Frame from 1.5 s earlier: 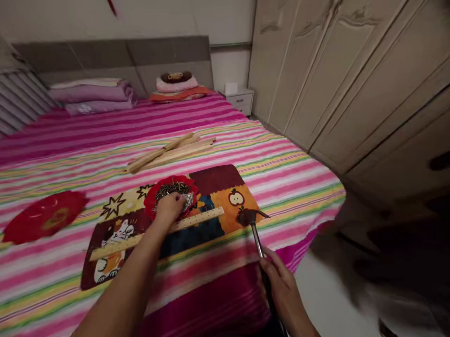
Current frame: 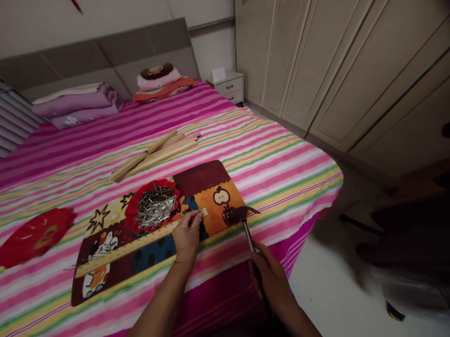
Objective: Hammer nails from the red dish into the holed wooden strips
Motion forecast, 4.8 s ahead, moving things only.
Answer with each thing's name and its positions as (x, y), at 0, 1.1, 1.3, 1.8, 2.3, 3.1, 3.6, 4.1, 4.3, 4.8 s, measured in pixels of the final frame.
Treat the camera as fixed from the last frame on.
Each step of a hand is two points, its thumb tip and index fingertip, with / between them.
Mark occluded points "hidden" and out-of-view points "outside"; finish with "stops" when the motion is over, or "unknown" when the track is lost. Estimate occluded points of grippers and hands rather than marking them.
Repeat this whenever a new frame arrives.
claw hammer with steel shaft: (250, 242) (212, 229) (215, 233) (229, 238) (227, 242) (227, 245) (226, 244) (229, 249) (228, 249) (232, 247)
small metal nail: hidden hidden hidden hidden hidden (146, 208) (145, 210) (170, 235) (174, 241) (185, 230)
left hand: (200, 213)/(199, 212) (202, 215)/(206, 216) (203, 216)/(206, 216) (169, 205)/(170, 207) (167, 204)/(169, 209) (147, 206)/(146, 205) (145, 209)/(141, 206) (167, 237)/(166, 234) (169, 247)/(171, 244) (183, 233)/(185, 234)
right hand: (253, 250)/(249, 241) (217, 248)/(213, 231) (217, 250)/(216, 235) (231, 257)/(232, 239) (229, 258)/(227, 240) (230, 265)/(229, 247) (228, 264)/(228, 246) (232, 265)/(231, 249) (230, 267)/(230, 250) (233, 263)/(232, 248)

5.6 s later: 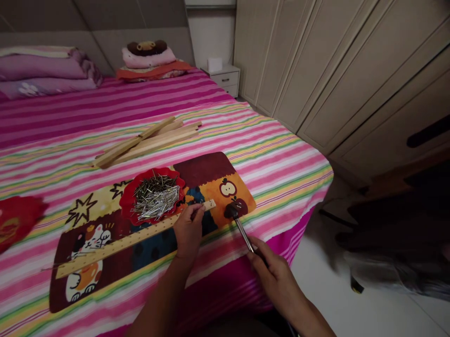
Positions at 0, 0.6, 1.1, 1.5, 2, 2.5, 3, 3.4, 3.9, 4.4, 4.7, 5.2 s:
claw hammer with steel shaft: (245, 238) (240, 237) (221, 224) (237, 229) (238, 231) (242, 235) (243, 237) (241, 238) (239, 239) stops
small metal nail: hidden hidden hidden hidden hidden (170, 207) (194, 210) (195, 208) (196, 208) (191, 212) (186, 214) (190, 220)
left hand: (203, 207)/(202, 206) (203, 208)/(204, 207) (204, 209)/(206, 208) (183, 210)/(186, 208) (165, 196)/(165, 200) (169, 207)/(167, 204) (195, 211)/(194, 210) (195, 209)/(195, 208) (195, 209)/(196, 208) (192, 211)/(191, 211) (188, 215)/(184, 213) (191, 225)/(189, 218)
right hand: (250, 251)/(243, 238) (245, 253)/(238, 239) (229, 241)/(221, 228) (244, 250)/(238, 231) (244, 253)/(237, 234) (247, 253)/(240, 237) (249, 254)/(242, 238) (247, 255)/(239, 238) (245, 258)/(238, 239) (245, 258)/(238, 241) (245, 259)/(237, 242) (242, 260)/(235, 243)

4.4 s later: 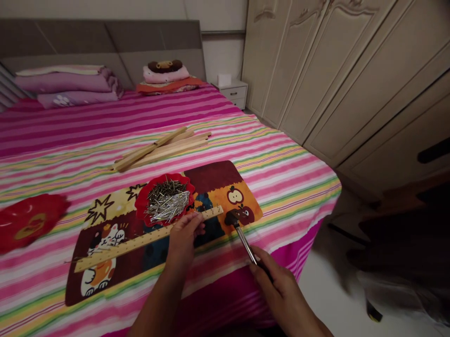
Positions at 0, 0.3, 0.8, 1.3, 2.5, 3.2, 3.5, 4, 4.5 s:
claw hammer with steel shaft: (247, 245) (245, 246) (245, 248) (248, 248) (224, 228) (250, 242) (250, 241) (250, 241) (249, 245)
small metal nail: hidden hidden hidden hidden hidden hidden hidden (178, 196) (200, 217)
left hand: (203, 215)/(201, 215) (199, 218)/(195, 216) (202, 228)/(199, 221) (205, 217)/(203, 214) (206, 217)/(209, 217) (174, 203)/(179, 201) (176, 203)/(180, 203) (181, 200)/(179, 196) (201, 221)/(200, 217)
right hand: (253, 263)/(245, 247) (253, 264)/(245, 248) (250, 265)/(243, 249) (253, 263)/(245, 248) (233, 248)/(224, 232) (256, 262)/(250, 242) (256, 261)/(249, 242) (256, 262)/(249, 245) (255, 262)/(248, 247)

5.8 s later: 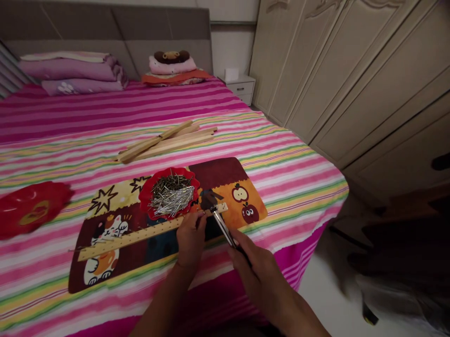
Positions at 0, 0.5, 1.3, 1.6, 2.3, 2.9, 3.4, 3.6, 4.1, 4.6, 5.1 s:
claw hammer with steel shaft: (224, 227) (242, 238) (247, 243) (246, 244) (247, 244) (251, 245) stops
small metal nail: hidden hidden (172, 196) (183, 204) (203, 228) hidden hidden hidden (215, 251) (196, 216) (197, 215)
left hand: (203, 215)/(205, 216) (191, 211)/(192, 210) (176, 196)/(173, 197) (184, 206)/(182, 201) (202, 229)/(200, 225) (207, 247)/(210, 247) (212, 262)/(219, 262) (218, 263)/(219, 265) (213, 257)/(213, 251) (195, 218)/(194, 213) (196, 216)/(196, 215)
right hand: (233, 249)/(223, 235) (249, 260)/(241, 240) (253, 263)/(245, 241) (252, 264)/(245, 245) (252, 261)/(244, 246) stops

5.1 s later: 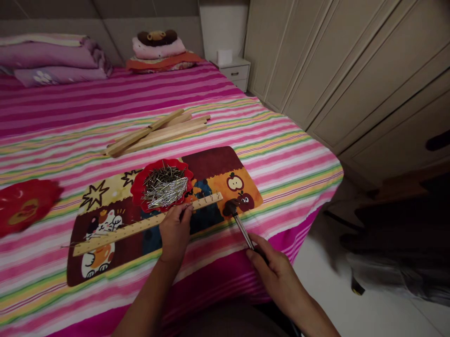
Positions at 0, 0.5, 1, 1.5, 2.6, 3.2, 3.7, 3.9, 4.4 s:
claw hammer with steel shaft: (245, 235) (239, 232) (209, 223) (234, 229) (236, 233) (234, 235) (205, 223) (202, 229) (234, 231)
small metal nail: hidden hidden hidden hidden (176, 207) (184, 209) (185, 209) (183, 211) hidden
left hand: (191, 207)/(191, 206) (193, 207)/(195, 208) (191, 209)/(195, 213) (176, 202)/(178, 202) (176, 208)/(174, 207) (183, 211)/(183, 209) (184, 212)/(187, 212) (184, 212)/(188, 213) (158, 194)/(160, 191)
right hand: (248, 249)/(242, 235) (244, 250)/(237, 234) (217, 242)/(207, 228) (240, 249)/(233, 230) (241, 253)/(235, 233) (239, 252)/(233, 233) (214, 242)/(205, 227) (210, 243)/(201, 232) (238, 250)/(233, 232)

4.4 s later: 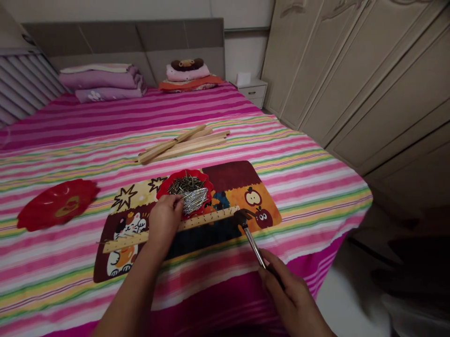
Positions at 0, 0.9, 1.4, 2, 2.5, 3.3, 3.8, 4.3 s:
claw hammer with steel shaft: (255, 247) (253, 251) (251, 255) (249, 256) (232, 246) (241, 248) (246, 252) (245, 254)
small metal nail: hidden (190, 209) (193, 220) (196, 218) (197, 221) hidden hidden hidden
left hand: (182, 202)/(183, 199) (188, 214)/(189, 208) (195, 223)/(193, 218) (196, 222)/(195, 218) (198, 222)/(198, 224) (182, 217)/(183, 214) (171, 204)/(173, 205) (171, 208)/(171, 202)
right hand: (260, 268)/(253, 249) (260, 271)/(252, 252) (258, 273)/(249, 252) (255, 275)/(248, 252) (237, 266)/(228, 250) (247, 269)/(240, 249) (252, 271)/(245, 249) (252, 273)/(244, 254)

